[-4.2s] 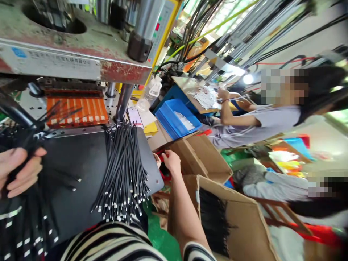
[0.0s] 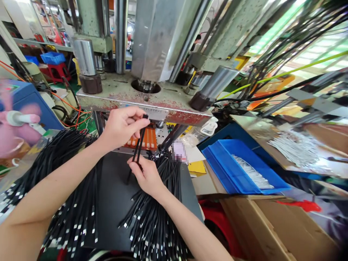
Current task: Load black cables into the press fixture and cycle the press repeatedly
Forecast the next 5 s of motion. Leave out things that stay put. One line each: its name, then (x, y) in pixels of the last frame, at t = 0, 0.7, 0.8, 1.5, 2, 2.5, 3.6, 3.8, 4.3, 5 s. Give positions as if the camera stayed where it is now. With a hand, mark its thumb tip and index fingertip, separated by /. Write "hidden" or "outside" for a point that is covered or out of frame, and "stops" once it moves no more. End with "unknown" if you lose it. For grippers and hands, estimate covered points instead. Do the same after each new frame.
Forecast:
pair of black cables: (138, 147) (134, 129) (135, 131) stops
pair of black cables: hidden hidden hidden hidden hidden (125, 148) (138, 151) (141, 128) (146, 134) (141, 138)
left hand: (153, 122)/(146, 123) (128, 153)/(135, 145) (130, 145)/(136, 137) (121, 134)/(123, 130) (103, 149)/(102, 146) (132, 141)/(131, 141) (144, 130)/(143, 132) (155, 104)/(152, 105) (137, 152)/(144, 146) (148, 122)/(144, 120)
right hand: (132, 160)/(128, 165) (133, 131)/(131, 132) (136, 129)/(134, 128) (159, 149)/(161, 151) (169, 163)/(171, 162) (141, 159)/(136, 159) (133, 150)/(131, 152) (132, 153)/(132, 155) (142, 130)/(141, 133) (143, 131)/(145, 132)

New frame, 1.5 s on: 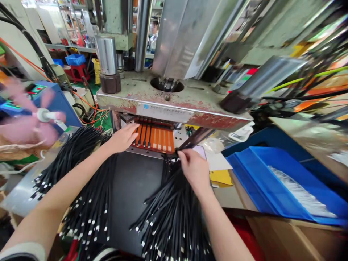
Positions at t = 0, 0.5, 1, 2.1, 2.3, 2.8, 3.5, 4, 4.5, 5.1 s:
pair of black cables: hidden hidden (141, 150) (156, 153) (159, 128) (162, 135) (155, 139) (157, 133) stops
pair of black cables: hidden hidden hidden hidden hidden hidden hidden (179, 209) (158, 156) (163, 152)
left hand: (136, 134)/(137, 130) (117, 147)/(116, 144) (149, 143)/(147, 143) (166, 133)/(163, 134) (181, 104)/(176, 105) (152, 154)/(160, 148) (164, 121)/(161, 119) (121, 153)/(116, 152) (141, 149)/(138, 154) (187, 152)/(170, 154)
right hand: (176, 152)/(178, 154) (187, 168)/(189, 167) (157, 162)/(152, 161) (150, 154)/(147, 155) (147, 155)/(148, 157) (158, 130)/(156, 133) (159, 132)/(161, 133) (211, 213)/(203, 209) (160, 179)/(156, 179) (161, 170)/(159, 173)

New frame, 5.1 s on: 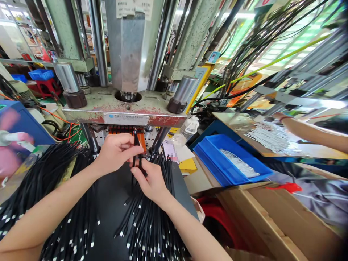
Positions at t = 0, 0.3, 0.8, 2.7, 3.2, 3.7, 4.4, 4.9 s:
pair of black cables: (136, 154) (146, 142) (134, 145) (141, 139) stops
left hand: (145, 150)/(135, 154) (157, 133)/(148, 137) (136, 162)/(144, 152) unknown
right hand: (132, 169)/(132, 172) (137, 161)/(137, 164) (141, 138)/(138, 139) unknown

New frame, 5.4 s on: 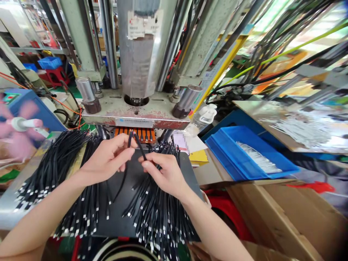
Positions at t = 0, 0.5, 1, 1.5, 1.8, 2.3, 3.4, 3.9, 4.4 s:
pair of black cables: (130, 151) (126, 157) (106, 167) (116, 180) stops
left hand: (134, 150)/(131, 153) (140, 146)/(134, 149) (95, 142)/(94, 147) (89, 146)/(78, 140) (85, 146)/(82, 143) (90, 148)/(90, 148) (120, 127)/(124, 129) unknown
right hand: (142, 163)/(138, 166) (127, 154)/(128, 162) (124, 192)/(130, 191) (122, 178)/(119, 174) (114, 147)/(110, 143) (180, 153)/(179, 154) (150, 135)/(150, 132) unknown

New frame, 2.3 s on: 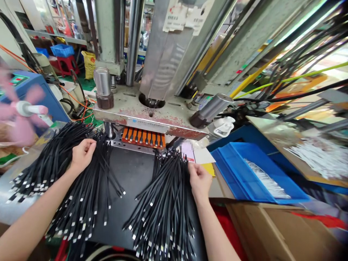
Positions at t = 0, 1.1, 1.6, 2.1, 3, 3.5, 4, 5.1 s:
pair of black cables: (110, 174) (110, 174) (110, 174) (110, 174) (110, 174) (110, 174) (110, 174) (119, 157)
bundle of black cables: hidden hidden hidden hidden (154, 152) (151, 170) (76, 153) hidden
black plastic sprue: hidden hidden hidden hidden (162, 143) (208, 168) hidden hidden
left hand: (95, 144)/(95, 143) (128, 126)/(131, 127) unknown
right hand: (189, 163)/(188, 163) (159, 138)/(159, 135) unknown

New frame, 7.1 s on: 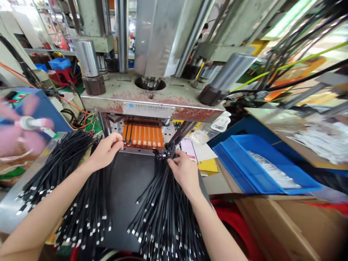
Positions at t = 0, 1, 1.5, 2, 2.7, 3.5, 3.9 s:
pair of black cables: hidden (140, 131) (140, 129) (134, 136) (137, 138) stops
pair of black cables: hidden hidden hidden hidden hidden (148, 159) (156, 130)
left hand: (122, 142)/(121, 146) (152, 106)/(146, 107) (135, 152)/(141, 142) unknown
right hand: (171, 159)/(173, 152) (135, 135)/(135, 138) (139, 131)/(137, 129) (139, 131)/(141, 132) (176, 161)/(177, 164) (150, 154)/(149, 162) (145, 147)/(149, 152)

